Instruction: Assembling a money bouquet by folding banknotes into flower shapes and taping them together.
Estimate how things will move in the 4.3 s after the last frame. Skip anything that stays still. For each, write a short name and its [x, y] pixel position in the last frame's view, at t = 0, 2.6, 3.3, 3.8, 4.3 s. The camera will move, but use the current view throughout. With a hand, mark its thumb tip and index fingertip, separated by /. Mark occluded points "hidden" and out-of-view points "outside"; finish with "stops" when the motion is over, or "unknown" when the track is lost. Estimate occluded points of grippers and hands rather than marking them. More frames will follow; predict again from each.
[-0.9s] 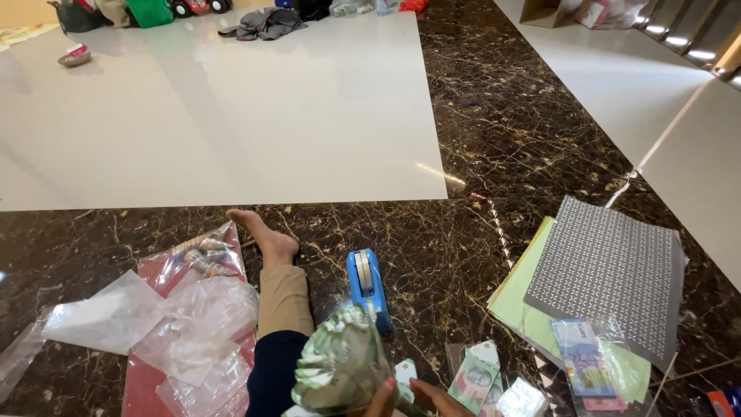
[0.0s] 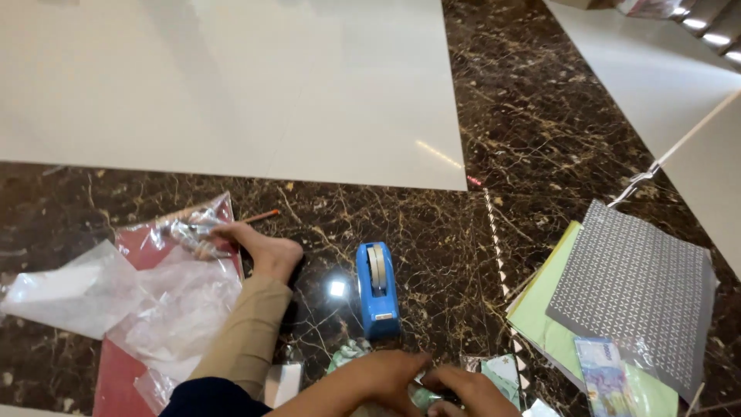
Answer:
green banknote flower bouquet: [365, 388] [366, 393] [361, 406] [360, 394] [362, 396]
left hand: [268, 229]/[225, 229] [395, 394]/[381, 390] [389, 399]/[380, 391] [386, 400]/[380, 398] [392, 404]/[382, 407]

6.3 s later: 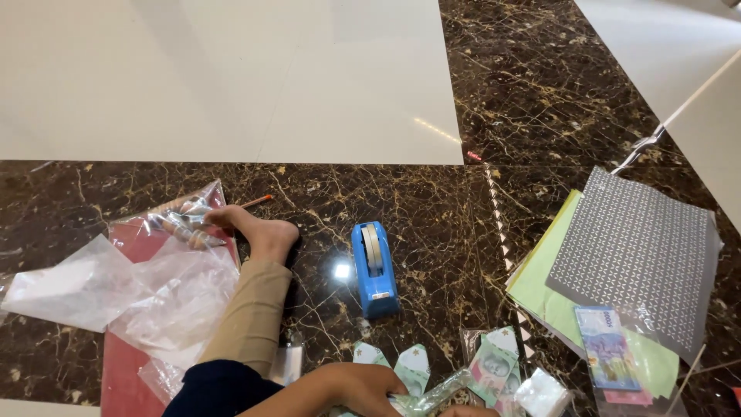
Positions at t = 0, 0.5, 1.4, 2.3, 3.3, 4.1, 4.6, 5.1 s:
green banknote flower bouquet: [399, 407] outside outside [338, 380] [356, 377] [362, 384] [358, 386] [363, 372]
left hand: outside/[398, 416] outside outside [361, 378]/[352, 370] [389, 381]/[376, 379] [388, 386]/[379, 378] [383, 385]/[375, 376] [371, 383]/[375, 376]

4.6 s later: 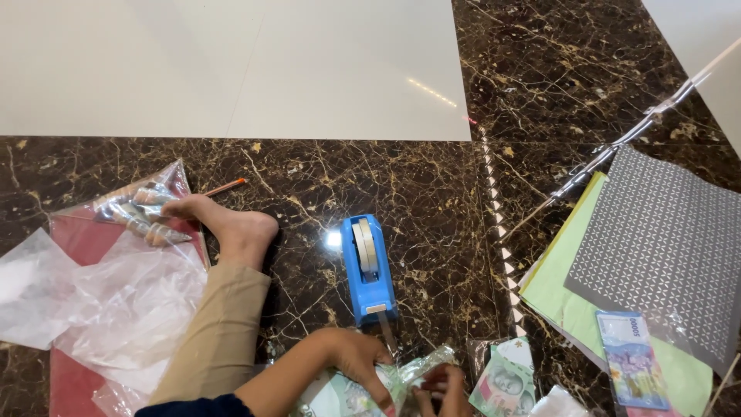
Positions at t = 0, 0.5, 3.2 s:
green banknote flower bouquet: [353, 394] [358, 387] outside
left hand: [381, 408]/[372, 388] [367, 406]/[371, 388] [252, 223]/[181, 200]
right hand: [417, 393]/[436, 371] [410, 327]/[398, 310] outside/[448, 401]

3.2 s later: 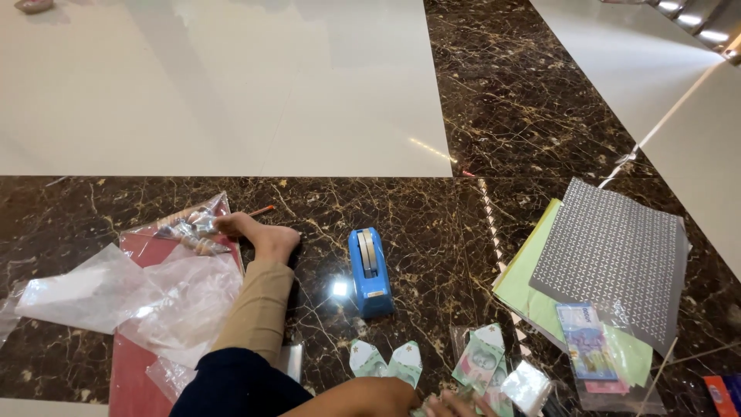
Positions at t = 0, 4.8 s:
green banknote flower bouquet: [426, 411] [406, 396]
left hand: [279, 234]/[228, 214] [212, 215]/[193, 221]

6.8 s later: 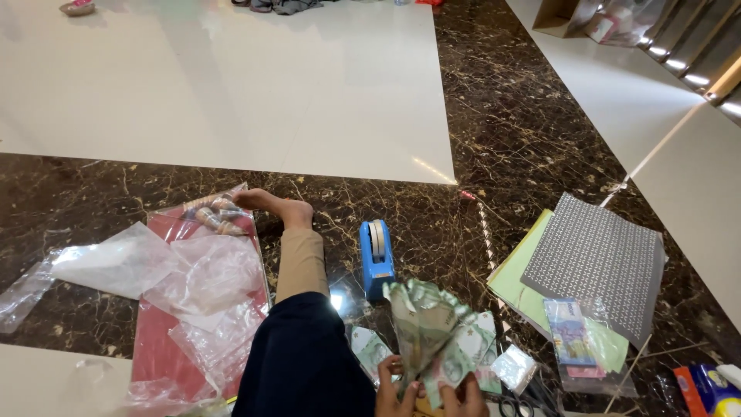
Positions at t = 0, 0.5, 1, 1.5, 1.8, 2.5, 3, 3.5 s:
green banknote flower bouquet: [421, 322] [435, 328] [444, 331] [447, 333] [449, 333] [450, 334] [454, 335] [444, 329]
folded green banknote petal: [460, 354] [452, 343] [448, 344] [444, 350] [444, 354] [444, 352] [447, 352] [437, 346]
left hand: [266, 187]/[237, 201] [276, 185]/[236, 200] [282, 196]/[237, 197] [271, 184]/[237, 198] [260, 183]/[237, 201] [285, 194]/[237, 198] stops
right hand: [446, 391]/[455, 372] [424, 391]/[435, 377] [446, 380]/[453, 374] [453, 376]/[454, 375] [459, 374]/[457, 378] [464, 373]/[463, 374] [473, 373]/[470, 371] [455, 376]/[460, 380]

